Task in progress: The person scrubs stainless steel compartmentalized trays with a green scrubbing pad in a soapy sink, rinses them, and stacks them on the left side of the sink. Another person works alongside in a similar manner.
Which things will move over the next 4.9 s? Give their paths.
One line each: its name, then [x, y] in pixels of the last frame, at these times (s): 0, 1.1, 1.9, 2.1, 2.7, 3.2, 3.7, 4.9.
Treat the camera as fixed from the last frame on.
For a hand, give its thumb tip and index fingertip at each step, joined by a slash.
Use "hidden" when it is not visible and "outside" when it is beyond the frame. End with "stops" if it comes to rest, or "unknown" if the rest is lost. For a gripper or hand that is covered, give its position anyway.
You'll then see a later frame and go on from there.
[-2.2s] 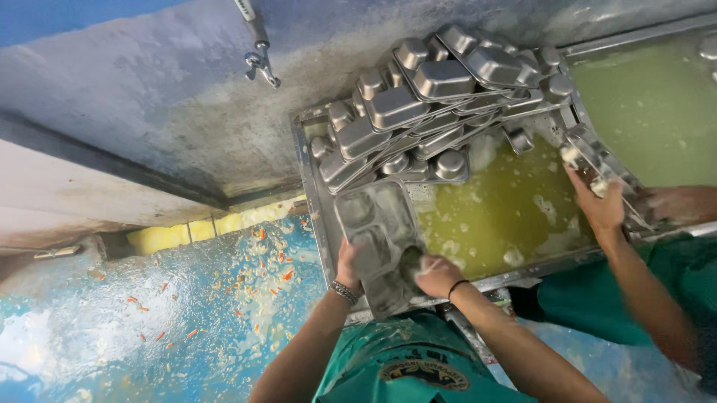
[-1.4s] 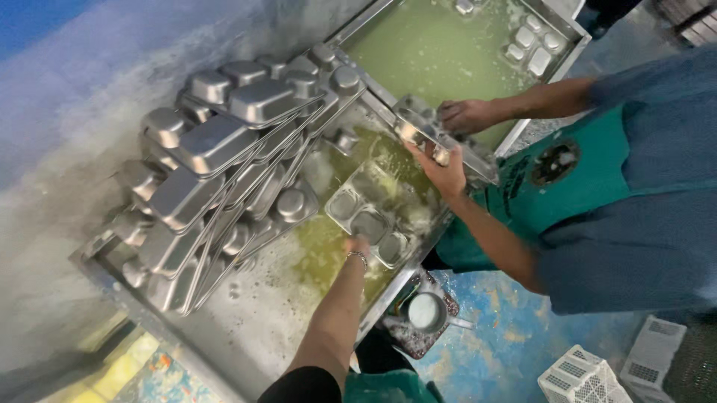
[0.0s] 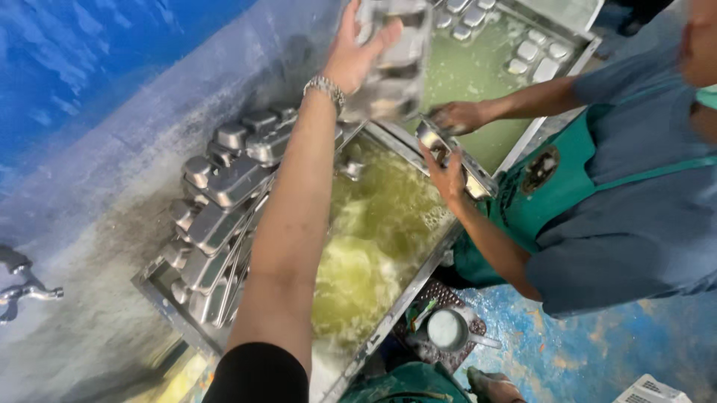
green scrubbing pad: hidden [461, 374] [422, 325] [422, 324] [419, 323] [403, 318] [417, 334] [394, 301]
steel compartment tray: [387, 58] [434, 94] stops
steel compartment tray: hidden hidden hidden hidden [226, 297] [305, 317] [307, 313] [292, 291]
stack of steel compartment trays: [233, 185] [233, 185] [230, 196] [200, 212] [224, 195] stops
left hand: [401, 41]/outside [195, 291]/[200, 292] [167, 311]/[188, 293] [148, 311]/[158, 287] [221, 320]/[210, 312] [290, 352]/[296, 350] [306, 363]/[312, 343] [271, 303]/[273, 304]
right hand: [451, 127]/[404, 117] [451, 348]/[458, 333] [427, 310]/[419, 311] [427, 309]/[418, 311] [422, 308]/[413, 308] [403, 300]/[395, 302] [422, 321]/[413, 318] [389, 291]/[389, 277]

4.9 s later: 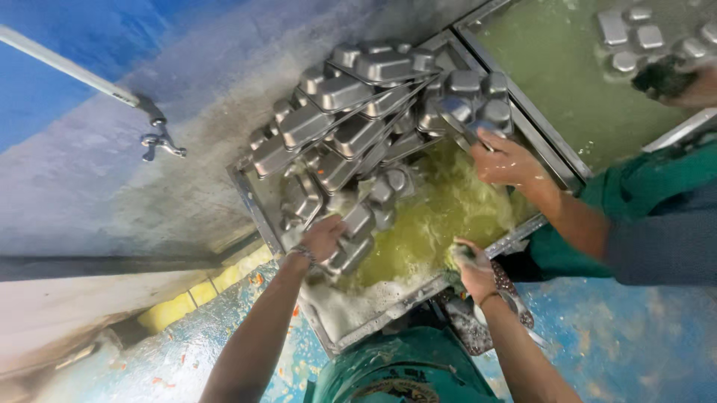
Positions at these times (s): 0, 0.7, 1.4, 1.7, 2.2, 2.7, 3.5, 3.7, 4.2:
green scrubbing pad: [457, 264] [346, 173] [371, 179] [364, 258] [349, 237] [369, 191] [371, 276] [394, 269] [349, 301]
steel compartment tray: [364, 222] [361, 233] [368, 237] [344, 230] [335, 218] [359, 219] [328, 201] [342, 210] [361, 250]
left hand: [343, 226]/[344, 228] [350, 249]/[343, 235] [344, 251]/[348, 246] [328, 253]/[326, 244] [334, 237]/[339, 235] [352, 241]/[348, 230] [311, 227]/[320, 222] [295, 232]/[309, 227] [327, 247]/[344, 239]
right hand: [456, 253]/[458, 240] [334, 196]/[332, 185] [369, 192]/[369, 179] [362, 246]/[359, 231] [352, 248]/[351, 233] [363, 199]/[364, 183] [375, 244]/[361, 252] [382, 238]/[374, 240] [358, 307]/[347, 296]

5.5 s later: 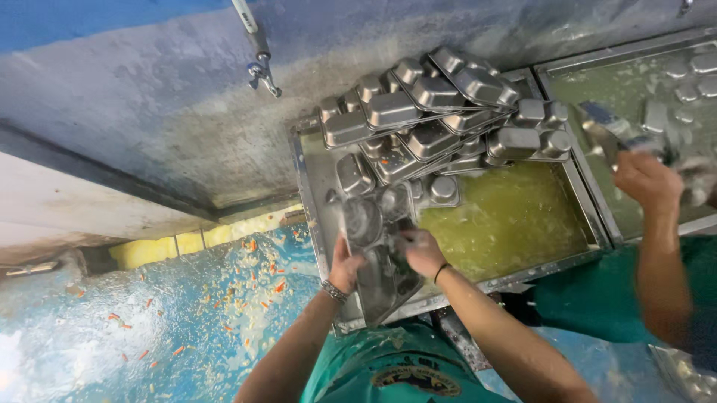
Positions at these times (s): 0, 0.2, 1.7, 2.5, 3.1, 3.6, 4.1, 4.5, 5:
green scrubbing pad: [401, 243] [396, 251] [431, 249] [410, 269] [450, 315] [468, 384] [464, 360] [461, 354] [442, 285]
steel compartment tray: [381, 252] [379, 243] [384, 228] [359, 249] [371, 279] [394, 254] [385, 243] [486, 119] [682, 108]
left hand: [359, 258]/[354, 223] [355, 253]/[354, 219] [373, 245]/[355, 209] [350, 253]/[332, 226] [363, 282]/[350, 276] [401, 256]/[395, 265] [402, 241]/[379, 235] [547, 152]/[502, 79] [430, 174]/[422, 157]
right hand: [399, 235]/[399, 231] [399, 245]/[403, 236] [430, 235]/[432, 237] [413, 274]/[411, 272] [461, 311]/[458, 301] [478, 374]/[477, 368] [474, 355]/[472, 351] [469, 347]/[468, 340] [438, 290]/[421, 263]

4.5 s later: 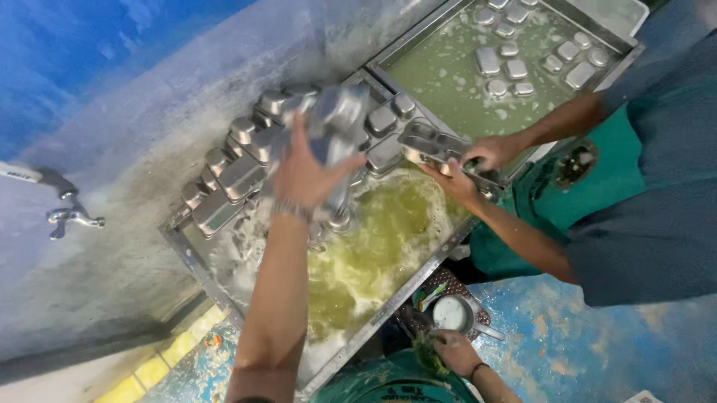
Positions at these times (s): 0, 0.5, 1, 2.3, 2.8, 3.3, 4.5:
green scrubbing pad: [429, 351] [355, 315] hidden [459, 315] [446, 317] [425, 321] hidden
steel compartment tray: [323, 143] [452, 61] stops
steel compartment tray: hidden hidden hidden hidden [316, 317] [304, 242] [315, 248]
left hand: [361, 162]/[295, 114] [295, 218]/[285, 203] [227, 295]/[227, 286] [344, 302]/[329, 289] [329, 304]/[325, 304] [282, 264]/[291, 262] [317, 283]/[316, 278]
right hand: [432, 341]/[431, 333] [350, 323]/[329, 302] outside [451, 313]/[459, 310] [472, 165]/[432, 159] [394, 277]/[398, 254] [329, 229]/[330, 219]

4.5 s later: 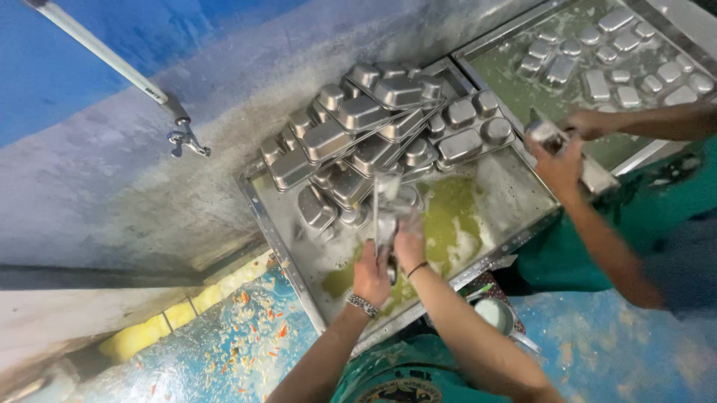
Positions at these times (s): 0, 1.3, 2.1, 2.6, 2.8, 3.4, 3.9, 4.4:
green scrubbing pad: hidden [415, 207] [414, 233] [403, 262] [376, 300] [370, 294] [364, 281] [371, 293]
steel compartment tray: [387, 222] [390, 223] [358, 217] [348, 228] [365, 258] [361, 247] [370, 251] [378, 259]
left hand: [384, 256]/[383, 251] [375, 247]/[377, 248] [346, 247]/[352, 243] [335, 250]/[322, 243] [362, 274]/[332, 248] [343, 261]/[339, 244] [348, 263]/[340, 239] [357, 263]/[341, 238]
right hand: [401, 206]/[402, 198] [420, 192]/[420, 185] [412, 201]/[404, 203] [408, 222]/[389, 231] [368, 243]/[357, 244] [367, 295]/[365, 280] [367, 300]/[369, 266] [369, 305]/[366, 281]

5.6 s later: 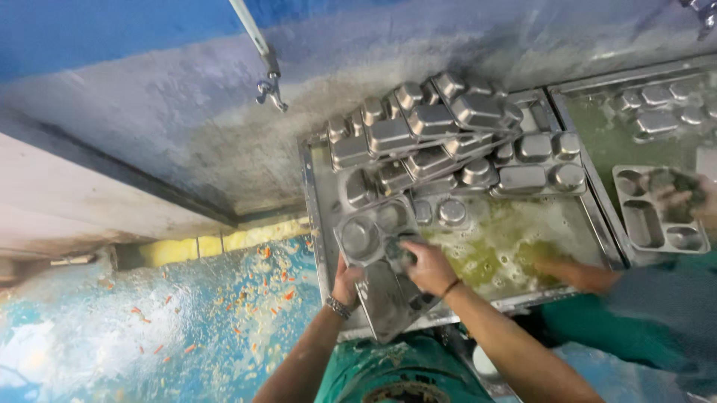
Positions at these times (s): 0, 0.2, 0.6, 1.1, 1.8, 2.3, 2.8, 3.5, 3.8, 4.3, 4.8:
green scrubbing pad: [400, 253] [402, 258] [408, 281] [398, 274] [449, 371] outside [497, 392] [488, 361] [500, 381] [508, 389] [499, 372]
steel compartment tray: [388, 266] [383, 264] [366, 267] [386, 272] [377, 283] [389, 264] [373, 265] [353, 215] [377, 172] [651, 114] [644, 110]
left hand: [360, 269]/[349, 236] [358, 274]/[345, 236] [341, 271]/[336, 241] [355, 264]/[351, 232] [387, 319]/[381, 296] [406, 269]/[409, 274] [392, 294]/[386, 290] [328, 218]/[324, 213] [370, 160]/[368, 148] [684, 185]/outside [382, 255]/[376, 250]
right hand: [404, 256]/[408, 240] [404, 264]/[406, 253] [409, 281]/[406, 274] [402, 276]/[407, 276] [454, 379]/[451, 374] outside [503, 402]/[503, 401] [506, 386]/[499, 374] outside/[506, 398] outside/[504, 393] [508, 360]/[498, 353]

